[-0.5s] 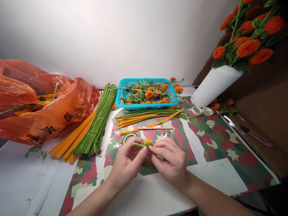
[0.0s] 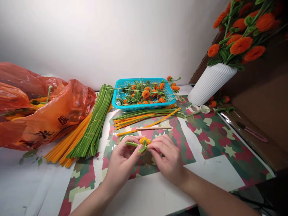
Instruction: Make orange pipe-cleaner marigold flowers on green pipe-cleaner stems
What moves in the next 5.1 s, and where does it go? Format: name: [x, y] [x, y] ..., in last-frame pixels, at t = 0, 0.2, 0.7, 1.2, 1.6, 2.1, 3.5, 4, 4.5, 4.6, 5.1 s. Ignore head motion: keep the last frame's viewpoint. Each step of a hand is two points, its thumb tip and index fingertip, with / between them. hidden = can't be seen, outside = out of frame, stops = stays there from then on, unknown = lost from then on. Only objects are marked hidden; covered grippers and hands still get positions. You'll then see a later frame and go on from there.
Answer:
yellow-orange pipe-cleaner flower with short green stem: [144, 144] [144, 144] [142, 142] [146, 148] [142, 143] [142, 144] [144, 144] [144, 146] [144, 150] stops
left hand: [144, 146]/[141, 148] [143, 146]/[139, 150] [140, 142]/[136, 147] [140, 154]/[143, 158] [141, 140]/[138, 145] [143, 143]/[139, 147] [147, 148]/[145, 138] [147, 148]/[144, 143] [143, 145]/[142, 143] stops
right hand: [152, 146]/[147, 151] [149, 145]/[148, 149] [149, 146]/[150, 147] [143, 152]/[146, 155] [149, 147]/[150, 145] [147, 147]/[147, 149] [150, 144]/[149, 148] [150, 144]/[148, 142] [148, 147]/[148, 154] [147, 148]/[148, 156] [150, 149]/[149, 147]

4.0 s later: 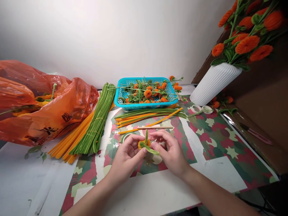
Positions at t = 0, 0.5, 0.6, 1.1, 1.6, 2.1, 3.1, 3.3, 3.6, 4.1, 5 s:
left hand: [148, 147]/[146, 141] [145, 143]/[144, 142] [145, 144]/[144, 143] [145, 142]/[144, 142] [145, 141]/[144, 142] [146, 143]/[141, 144] [143, 149]/[144, 154] [144, 145]/[142, 150] [147, 141]/[142, 150] [145, 149]/[146, 154] [146, 142]/[145, 150]
right hand: [152, 143]/[149, 141] [149, 145]/[149, 153] [149, 147]/[150, 155] [151, 147]/[150, 146] [151, 148]/[149, 144] [152, 148]/[149, 153] [149, 146]/[153, 145] [151, 144]/[155, 143] [153, 145]/[148, 146] [150, 146]/[150, 152] [154, 142]/[151, 145]

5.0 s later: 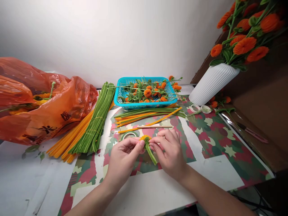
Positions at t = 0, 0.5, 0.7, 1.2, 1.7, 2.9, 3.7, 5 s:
yellow-orange pipe-cleaner flower with short green stem: [146, 143] [148, 144] [148, 142] [146, 150] [147, 144] stops
left hand: [145, 141]/[144, 149] [143, 149]/[147, 153] [145, 142]/[145, 148] [147, 142]/[144, 151] [148, 147]/[144, 144] [146, 141]/[143, 144] [144, 146]/[144, 149] [147, 142]/[144, 146]
right hand: [154, 140]/[151, 144] [151, 139]/[152, 150] [151, 138]/[154, 147] [156, 146]/[148, 150] [153, 145]/[152, 148] [155, 144]/[151, 149] [152, 143]/[153, 147] [151, 141]/[153, 144]

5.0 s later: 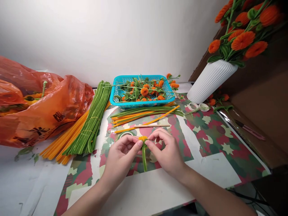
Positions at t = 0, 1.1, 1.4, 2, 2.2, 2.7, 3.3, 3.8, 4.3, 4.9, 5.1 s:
yellow-orange pipe-cleaner flower with short green stem: [144, 144] [145, 147] [143, 143] [143, 149] [142, 149] [140, 152] [140, 150] [141, 151] [138, 150] stops
left hand: [143, 142]/[141, 146] [142, 142]/[143, 142] [139, 140]/[143, 136] [147, 150]/[150, 144] [146, 149]/[146, 148] [145, 151]/[143, 152] [145, 151]/[144, 151] [146, 153]/[143, 152] [142, 152]/[143, 152] [145, 151]/[144, 149] [145, 149]/[143, 148]
right hand: [147, 141]/[149, 144] [148, 143]/[152, 153] [148, 149]/[147, 142] [145, 156]/[140, 149] [145, 154]/[141, 150] [145, 155]/[142, 154] [151, 152]/[143, 152] [152, 155]/[143, 155] [151, 152]/[146, 148] [143, 152]/[146, 146] [146, 149]/[145, 145]

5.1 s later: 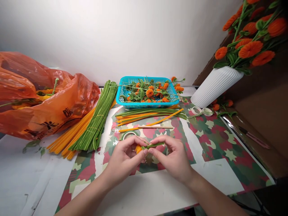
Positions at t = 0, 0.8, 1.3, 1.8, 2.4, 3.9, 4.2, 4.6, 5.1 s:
yellow-orange pipe-cleaner flower with short green stem: [142, 149] [144, 157] [146, 149] [144, 180] [143, 158] [143, 168] [146, 156] [145, 154] [147, 152]
left hand: [149, 149]/[147, 148] [147, 155]/[143, 157] [145, 149]/[147, 150] [147, 175]/[151, 178] [146, 156]/[146, 161] [148, 162]/[149, 164] [150, 150]/[151, 153] [149, 153]/[149, 159] [149, 147]/[151, 145]
right hand: [150, 149]/[150, 145] [146, 152]/[145, 142] [151, 145]/[150, 149] [147, 167]/[151, 173] [148, 152]/[150, 157] [148, 157]/[149, 161] [150, 147]/[152, 152] [148, 148]/[151, 154] [152, 145]/[153, 150]

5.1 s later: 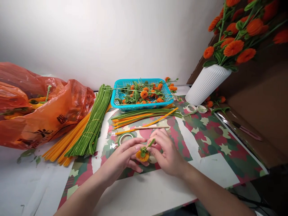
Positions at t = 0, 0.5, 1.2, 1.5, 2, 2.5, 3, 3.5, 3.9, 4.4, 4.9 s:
yellow-orange pipe-cleaner flower with short green stem: [144, 152] [143, 144] [144, 145] [144, 146] [143, 145] [144, 144] [144, 148] [142, 143] [143, 146] [143, 148] [143, 149]
left hand: [145, 148]/[148, 145] [143, 147]/[136, 146] [142, 147]/[140, 147] [143, 146]/[142, 149] [140, 147]/[140, 150] [141, 143]/[140, 142] [141, 145]/[144, 144] [144, 144]/[143, 136] [142, 144]/[145, 139] [144, 144]/[147, 144] [143, 146]/[146, 146]
right hand: [148, 146]/[149, 151] [149, 144]/[150, 147] [149, 147]/[154, 156] [149, 147]/[155, 155] [148, 146]/[155, 156] [152, 140]/[155, 151] [149, 144]/[155, 153] [147, 144]/[151, 153] [147, 146]/[148, 148] [150, 145]/[149, 152] [152, 149]/[150, 152]

